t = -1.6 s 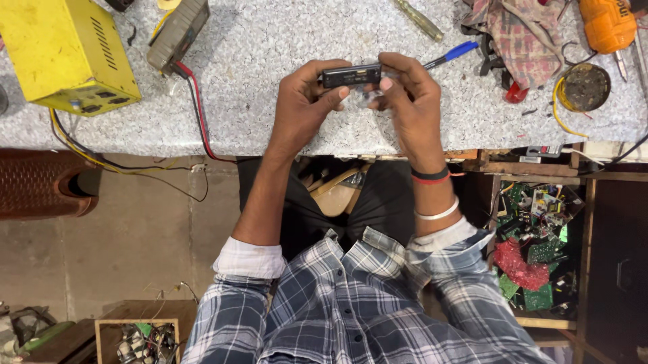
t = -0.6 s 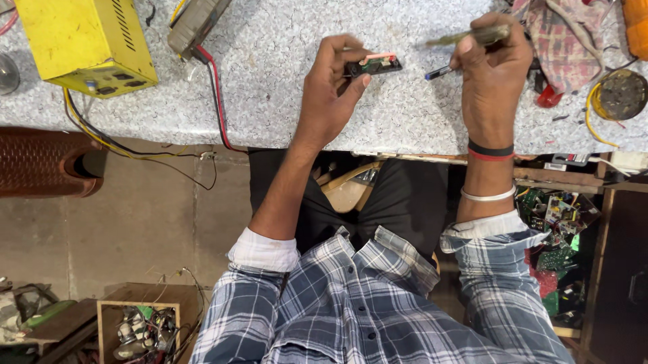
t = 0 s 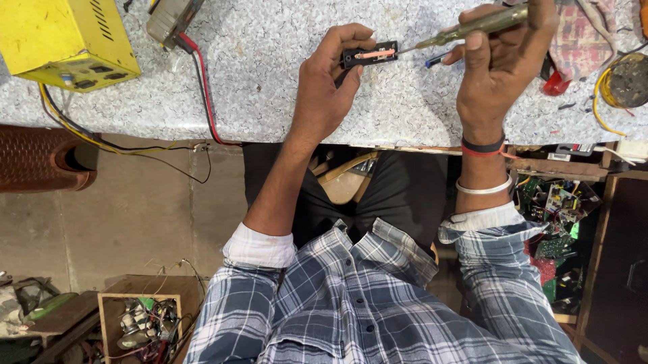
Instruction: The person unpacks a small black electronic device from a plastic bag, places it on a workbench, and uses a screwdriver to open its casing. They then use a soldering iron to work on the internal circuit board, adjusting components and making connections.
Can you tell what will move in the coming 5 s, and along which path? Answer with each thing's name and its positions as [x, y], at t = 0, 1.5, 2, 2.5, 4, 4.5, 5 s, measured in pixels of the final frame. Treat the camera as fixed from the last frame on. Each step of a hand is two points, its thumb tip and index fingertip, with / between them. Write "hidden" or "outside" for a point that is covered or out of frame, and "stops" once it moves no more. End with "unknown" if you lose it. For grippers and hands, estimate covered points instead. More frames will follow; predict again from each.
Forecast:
translucent greenish tester screwdriver: [474, 27] [450, 21] [446, 29] hidden [427, 35] [424, 35] [432, 25]
left hand: [362, 65]/[367, 34] [365, 68]/[370, 32] [364, 66]/[369, 31] [364, 67]/[370, 30] [366, 61]/[367, 38] [360, 50]/[363, 45] [365, 58]/[363, 55]
right hand: [475, 34]/outside [425, 28]/[450, 17] [434, 39]/[453, 23] unknown

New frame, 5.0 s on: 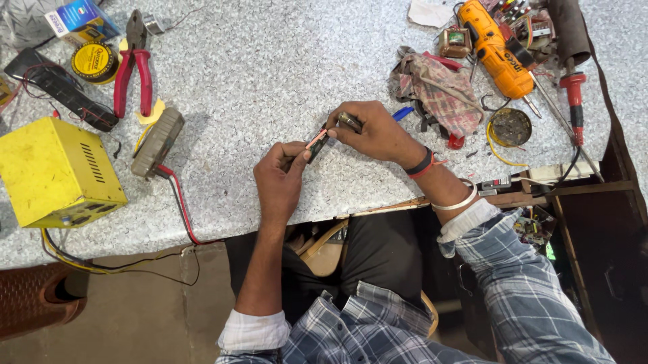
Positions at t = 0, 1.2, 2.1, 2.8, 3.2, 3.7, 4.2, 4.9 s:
small black electronic device with circuit board: [316, 146] [308, 141] [312, 143] [313, 161] [314, 161] [316, 143] [316, 144] [302, 133]
translucent greenish tester screwdriver: [347, 121] [344, 141] [349, 121] [337, 141] [335, 140] [361, 108] [358, 93] [307, 84]
left hand: [307, 151]/[305, 149] [307, 153]/[299, 143] [307, 154]/[301, 151] [317, 161]/[319, 153] [328, 167]/[315, 153] [311, 154]/[304, 144] [309, 154]/[305, 151] [295, 133]/[289, 128]
right hand: [330, 135]/[330, 128] [330, 164]/[334, 156] [331, 137]/[332, 129] [327, 159]/[323, 145] [325, 151]/[322, 139] [355, 107]/[339, 104] [346, 108]/[342, 76] [302, 106]/[319, 41]

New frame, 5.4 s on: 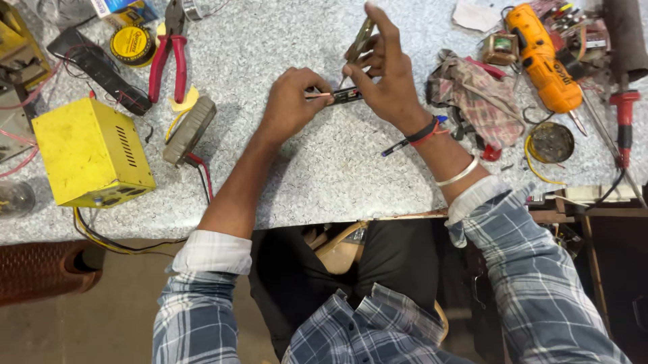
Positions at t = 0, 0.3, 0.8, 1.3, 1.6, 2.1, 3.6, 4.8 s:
small black electronic device with circuit board: [341, 96] [335, 100] [337, 100] [335, 93] [331, 93] [342, 79] [333, 79] [319, 89]
translucent greenish tester screwdriver: [357, 45] [348, 62] [354, 62] [365, 77] [362, 80] [361, 63] [364, 63] [348, 82]
left hand: [335, 100]/[331, 92] [333, 105]/[329, 94] [332, 105]/[327, 97] [327, 96]/[323, 91] [320, 99]/[314, 93] [339, 89]/[341, 77] [333, 89]/[330, 68] [316, 93]/[319, 83]
right hand: [343, 68]/[372, 8] [339, 82]/[351, 32] [347, 79]/[363, 39] [345, 87]/[350, 76] [344, 85]/[347, 77] [352, 70]/[349, 74] [344, 72]/[338, 71] [334, 93]/[337, 80]

